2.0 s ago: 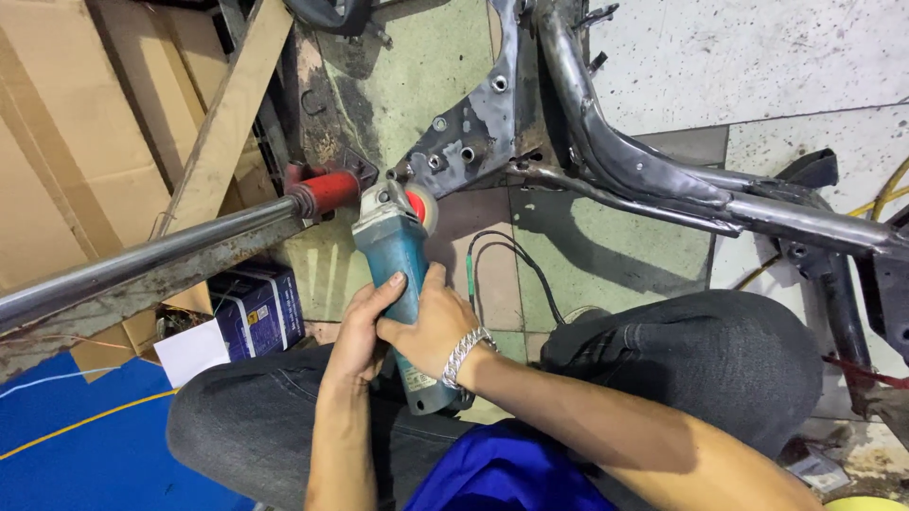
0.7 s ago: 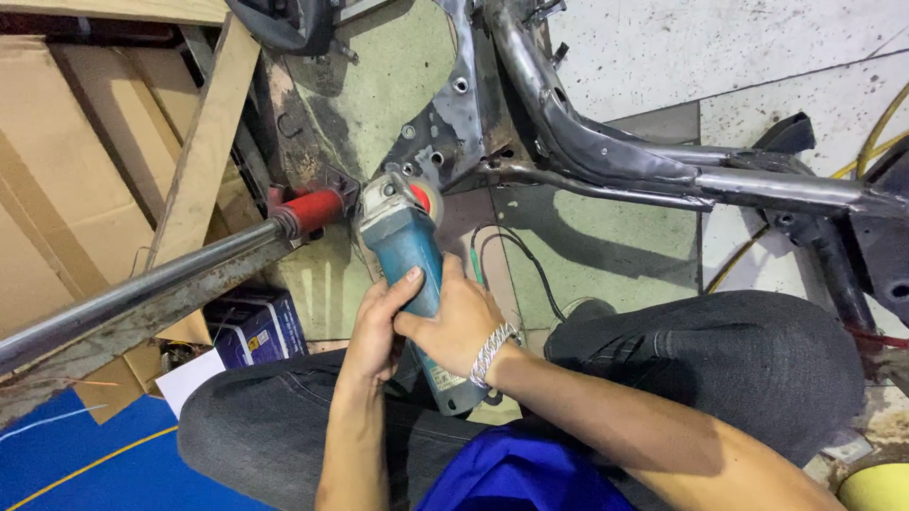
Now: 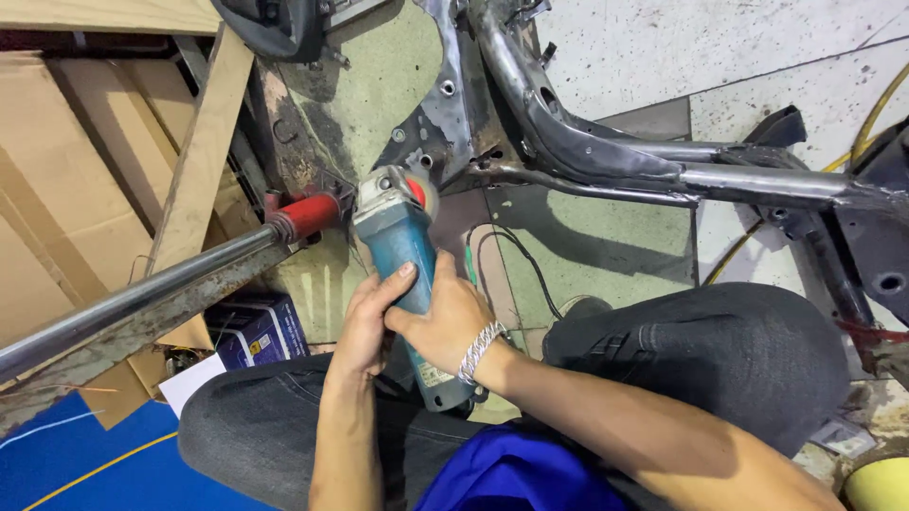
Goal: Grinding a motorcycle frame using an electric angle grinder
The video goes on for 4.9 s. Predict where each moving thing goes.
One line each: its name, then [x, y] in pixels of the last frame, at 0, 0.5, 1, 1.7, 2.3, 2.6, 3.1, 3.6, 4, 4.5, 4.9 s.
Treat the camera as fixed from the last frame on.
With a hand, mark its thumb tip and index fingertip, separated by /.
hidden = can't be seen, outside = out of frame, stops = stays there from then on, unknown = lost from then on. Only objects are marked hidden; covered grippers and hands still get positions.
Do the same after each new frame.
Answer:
blue electric angle grinder: [402, 261] [387, 298] [372, 265] [382, 265] [395, 269] [396, 261] stops
left hand: [418, 261]/[424, 270] [407, 310]/[399, 285] [393, 286]/[384, 246] [396, 285]/[385, 255] [403, 284]/[394, 256] [405, 275]/[395, 252] [414, 272]/[404, 252] [407, 271]/[397, 255] [412, 274]/[401, 258] stops
right hand: [392, 315]/[437, 262] [379, 361]/[412, 291] [367, 311]/[382, 255] [376, 289]/[393, 267] [390, 302]/[409, 257] [398, 290]/[408, 256] [409, 282]/[412, 248] [406, 290]/[415, 250] stops

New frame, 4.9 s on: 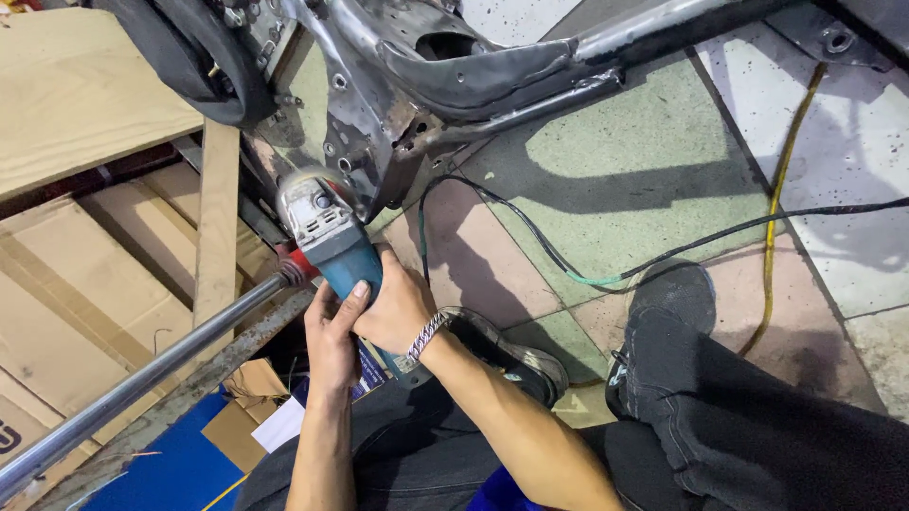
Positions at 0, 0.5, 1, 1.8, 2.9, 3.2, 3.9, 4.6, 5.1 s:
blue electric angle grinder: [351, 267] [351, 267] [352, 268] [349, 266] [347, 264] [351, 263] [342, 267] [326, 238] [326, 232]
left hand: [367, 282]/[360, 265] [370, 282]/[364, 267] [367, 283]/[363, 269] [363, 279]/[358, 265] [359, 278]/[360, 264] [362, 278]/[361, 261] [351, 282]/[354, 268] [338, 250]/[341, 238] [338, 246]/[339, 235]
right hand: [358, 298]/[371, 254] [356, 300]/[370, 254] [357, 295]/[370, 253] [352, 297]/[366, 253] [351, 291]/[366, 249] [357, 289]/[372, 246] [348, 298]/[364, 251] [331, 269]/[347, 219] [333, 261]/[350, 209]

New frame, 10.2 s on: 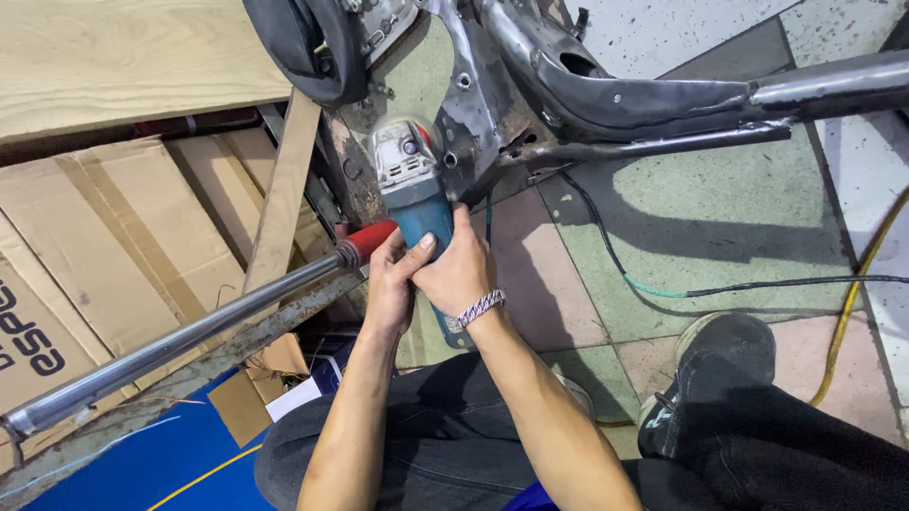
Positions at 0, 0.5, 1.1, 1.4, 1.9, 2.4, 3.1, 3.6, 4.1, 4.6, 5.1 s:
left hand: [431, 234]/[431, 223] [432, 235]/[431, 221] [432, 235]/[431, 221] [440, 231]/[437, 216] [430, 238]/[428, 225] [434, 250]/[432, 229] [429, 251]/[426, 230] [433, 250]/[432, 229] [429, 245]/[429, 229] [418, 221]/[422, 218] [422, 223]/[424, 214]
right hand: [422, 245]/[439, 211] [420, 244]/[437, 213] [420, 245]/[440, 212] [427, 243]/[447, 203] [417, 250]/[440, 207] [419, 264]/[444, 223] [423, 264]/[444, 222] [416, 262]/[445, 215] [414, 258]/[436, 217] [409, 228]/[430, 200] [409, 237]/[445, 191]

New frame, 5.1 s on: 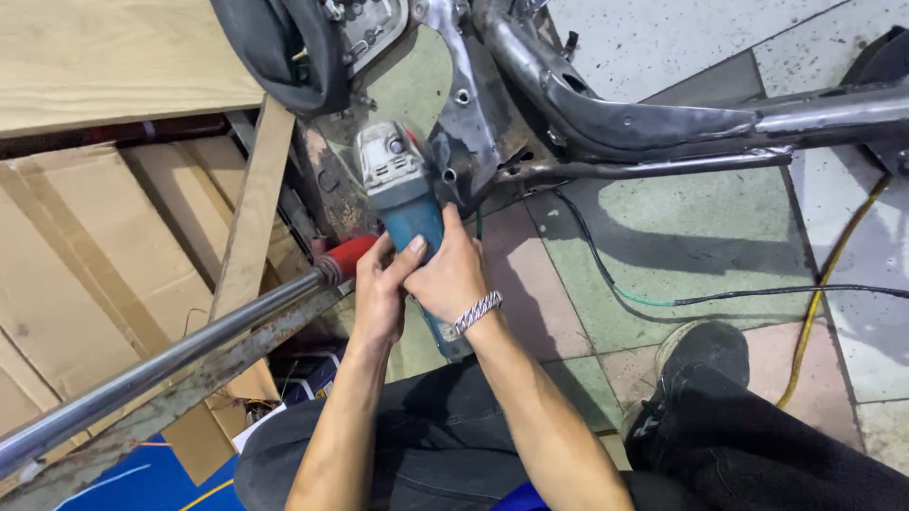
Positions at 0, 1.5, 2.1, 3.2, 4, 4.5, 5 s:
left hand: [421, 238]/[420, 229] [427, 243]/[426, 230] [433, 239]/[429, 224] [434, 230]/[430, 219] [438, 245]/[433, 220] [429, 256]/[424, 229] [425, 255]/[418, 232]
right hand: [410, 254]/[441, 206] [421, 253]/[444, 212] [420, 248]/[447, 206] [419, 240]/[440, 199] [411, 258]/[448, 212] [388, 261]/[446, 223] [384, 254]/[443, 224]

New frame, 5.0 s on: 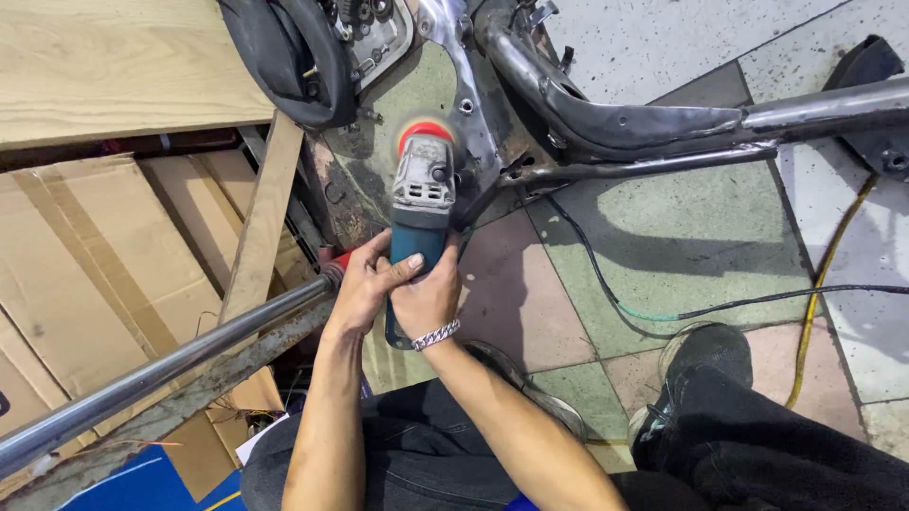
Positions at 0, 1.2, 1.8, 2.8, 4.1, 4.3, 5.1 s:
blue electric angle grinder: [419, 236] [420, 238] [418, 239] [415, 218] [484, 221] [485, 224] [481, 230]
left hand: [427, 258]/[420, 237] [433, 257]/[423, 240] [434, 257]/[423, 238] [427, 228]/[419, 221] [503, 231]/[490, 240] [491, 239]/[480, 246] [493, 245]/[479, 242]
right hand: [388, 258]/[445, 230] [391, 261]/[443, 230] [389, 260]/[442, 229] [404, 239]/[431, 213] [480, 250]/[494, 225] [485, 256]/[502, 224] [479, 260]/[497, 222]

